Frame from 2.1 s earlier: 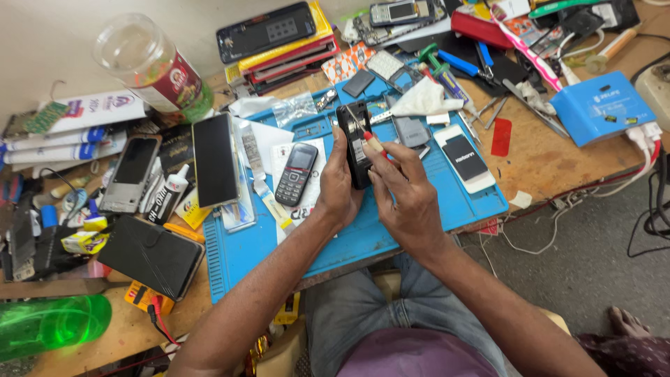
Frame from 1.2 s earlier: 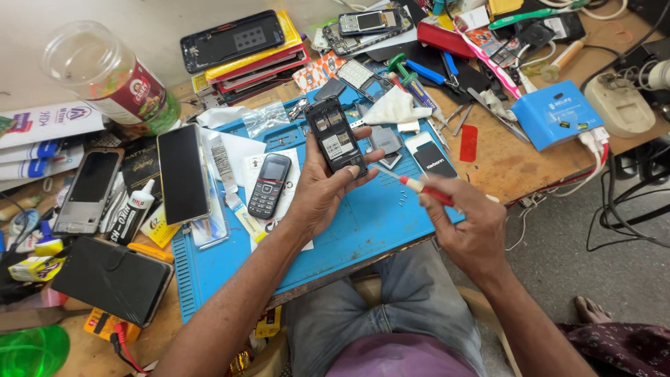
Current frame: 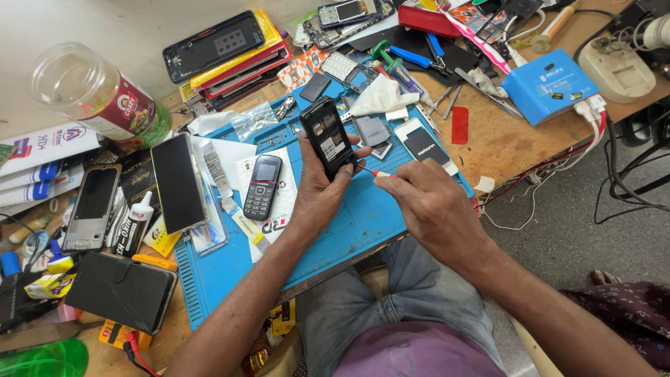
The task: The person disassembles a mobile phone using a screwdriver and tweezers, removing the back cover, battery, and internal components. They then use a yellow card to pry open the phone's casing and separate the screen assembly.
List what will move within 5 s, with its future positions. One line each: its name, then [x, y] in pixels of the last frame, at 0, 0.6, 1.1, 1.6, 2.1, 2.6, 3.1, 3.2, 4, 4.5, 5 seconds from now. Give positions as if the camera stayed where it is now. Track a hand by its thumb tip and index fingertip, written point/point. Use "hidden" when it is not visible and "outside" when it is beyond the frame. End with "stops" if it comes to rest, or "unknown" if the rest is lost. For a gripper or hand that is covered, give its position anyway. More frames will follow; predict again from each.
black keypad phone body: [329, 138] [326, 139] [326, 139] [330, 142] [332, 142] [334, 143] [336, 144] [336, 144] [337, 144] [378, 175] [340, 144]
red and cream screwdriver: [387, 178] [398, 175] [386, 172] [395, 180] [395, 178] [398, 178] [404, 183] [405, 177] [428, 185] [479, 194] [434, 197]
left hand: [349, 165]/[324, 121] [348, 164]/[314, 122] [348, 167]/[314, 123] [351, 168]/[326, 125] [350, 173]/[327, 123] [350, 178]/[328, 125] [351, 179]/[332, 126] [351, 179]/[334, 126] [351, 182]/[332, 125] [381, 205]/[392, 152] [332, 151]/[346, 130]
right hand: [394, 196]/[380, 176] [387, 183]/[395, 160] [387, 176]/[388, 165] [387, 187]/[381, 167] [387, 188]/[380, 171] [402, 179]/[403, 156] [393, 191]/[388, 173] [389, 195]/[392, 168] [417, 192]/[419, 167] [465, 194]/[477, 175] [425, 200]/[426, 183]

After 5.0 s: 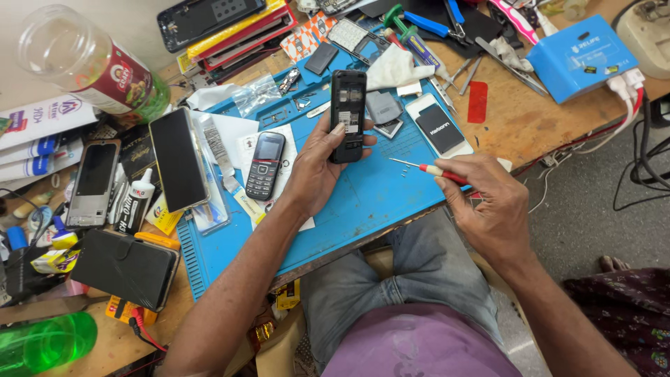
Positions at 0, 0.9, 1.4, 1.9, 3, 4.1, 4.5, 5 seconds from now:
black keypad phone body: [348, 116] [348, 113] [344, 113] [344, 114] [331, 112] [320, 148] [326, 148] [334, 149]
red and cream screwdriver: [448, 175] [402, 167] [398, 157] [394, 153] [455, 155] [395, 185] stops
left hand: [339, 124]/[355, 100] [360, 145]/[351, 98] [359, 143]/[347, 99] [358, 145]/[344, 97] [318, 118]/[336, 96] [322, 130]/[330, 110] [328, 132]/[331, 113] [336, 131]/[338, 125]
right hand: [438, 178]/[440, 160] [402, 176]/[406, 165] [398, 168]/[391, 142] [408, 174]/[393, 156] [448, 157]/[452, 142] [347, 191]/[342, 179] [358, 189]/[353, 184] [358, 168]/[358, 170]

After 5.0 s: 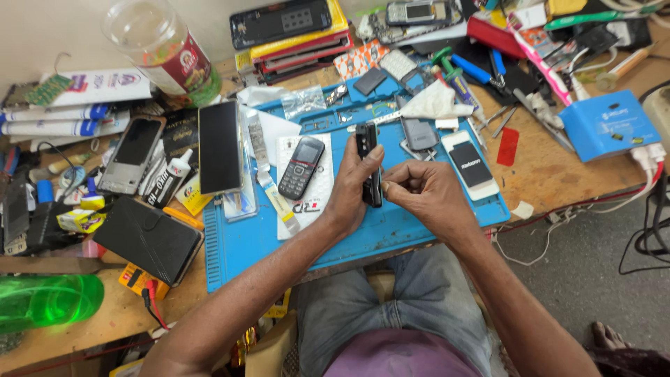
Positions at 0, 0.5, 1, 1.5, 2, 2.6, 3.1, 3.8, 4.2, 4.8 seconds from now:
black keypad phone body: [368, 164] [379, 168] [390, 160] [394, 164] [398, 173] [386, 177] [383, 176] [390, 184] [391, 165] [392, 163]
teal phone front cover: hidden hidden hidden hidden hidden [394, 182] [390, 179] [400, 185] [401, 172] [410, 158]
left hand: [376, 148]/[376, 144] [387, 154]/[394, 140] [403, 183]/[397, 128] [401, 194]/[401, 136] [405, 201]/[389, 133] [392, 214]/[387, 124] [389, 217]/[381, 122] [396, 224]/[387, 128] [405, 190]/[402, 144] [402, 189]/[394, 137]
right hand: [387, 186]/[385, 188] [395, 135]/[390, 109] [409, 164]/[399, 134] [414, 161]/[407, 133] [433, 163]/[427, 149] [402, 206]/[404, 161] [397, 188]/[388, 147] [398, 151]/[395, 116] [405, 148]/[404, 125] [417, 163]/[402, 133]

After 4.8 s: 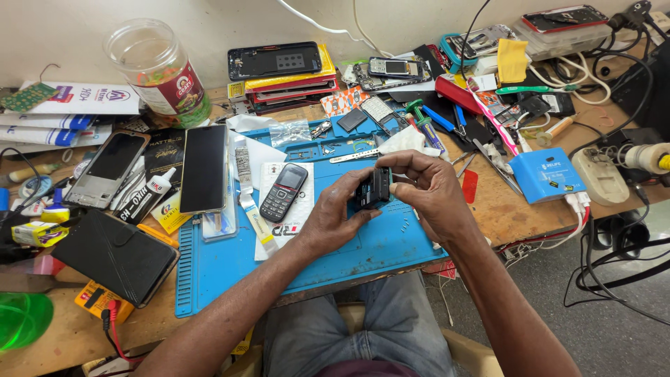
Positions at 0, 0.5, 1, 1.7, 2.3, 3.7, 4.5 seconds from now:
black keypad phone body: [372, 191] [363, 181] [355, 176] [353, 184] [365, 214] [305, 155] [343, 178]
red and cream screwdriver: [428, 231] [428, 231] [428, 231] [428, 231] [428, 231] [357, 181] [405, 202]
teal phone front cover: [388, 186] [374, 177] [403, 181] [441, 147] [416, 153] stops
left hand: [379, 215]/[374, 168] [378, 205]/[374, 168] [343, 169]/[363, 164] [375, 209]/[361, 162] [358, 237]/[372, 195] [277, 141]/[327, 132] [336, 175]/[355, 158]
right hand: [393, 191]/[382, 165] [372, 183]/[373, 141] [405, 156]/[392, 146] [431, 128]/[423, 118] [421, 229]/[424, 218] [362, 211]/[371, 202] [406, 231]/[409, 220]

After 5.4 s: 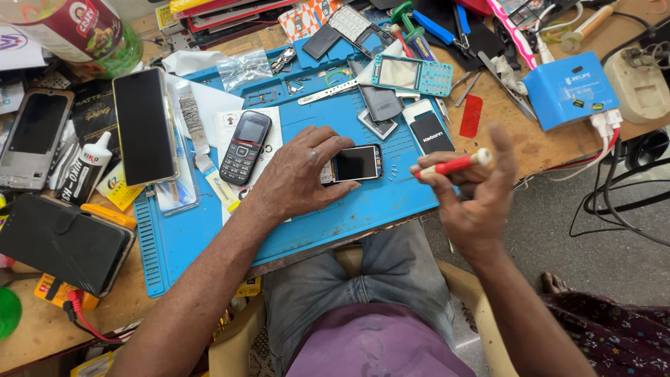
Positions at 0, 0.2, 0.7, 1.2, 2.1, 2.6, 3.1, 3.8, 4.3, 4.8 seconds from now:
black keypad phone body: [348, 165] [346, 165] [344, 165] [342, 165] [339, 150] [370, 164] stops
red and cream screwdriver: [450, 167] [425, 174] [417, 179] [433, 179] [423, 154] [427, 176] [412, 140] hidden hidden hidden
left hand: [352, 188]/[350, 147] [352, 189]/[350, 148] [352, 189]/[349, 150] [352, 190]/[350, 146] [346, 170]/[334, 131] [423, 156]/[423, 144] [372, 116]/[361, 111] [374, 130]/[368, 118] [383, 144]/[371, 126] [384, 127]/[369, 107]
right hand: [428, 174]/[491, 127] [406, 180]/[447, 151] [401, 186]/[434, 162] [408, 175]/[428, 159] [421, 156]/[413, 164] [424, 150]/[414, 152] [410, 168]/[411, 150] [409, 148]/[412, 142] [391, 144]/[397, 137] [408, 152]/[409, 128]

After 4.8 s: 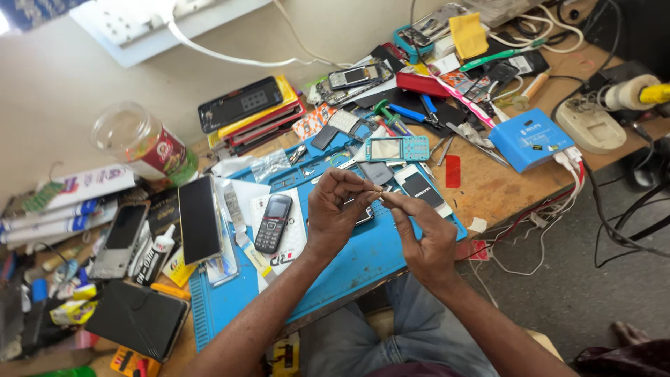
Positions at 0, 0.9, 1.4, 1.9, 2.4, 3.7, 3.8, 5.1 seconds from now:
black keypad phone body: [362, 216] [362, 216] [362, 216] [362, 216] [362, 216] [343, 201] [335, 202] [287, 214]
red and cream screwdriver: hidden hidden hidden hidden hidden [409, 210] [407, 209] [374, 204]
left hand: [373, 195]/[358, 182] [372, 191]/[362, 182] [372, 192]/[361, 183] [373, 191]/[363, 181] [375, 194]/[364, 184] [342, 220]/[333, 188] [354, 214]/[331, 188] [285, 204]/[311, 192]
right hand: [394, 211]/[391, 192] [385, 216]/[386, 194] [385, 217]/[385, 196] [384, 218]/[387, 196] [390, 219]/[396, 197] [421, 237]/[422, 218] [421, 236]/[420, 218] [346, 210]/[353, 198]

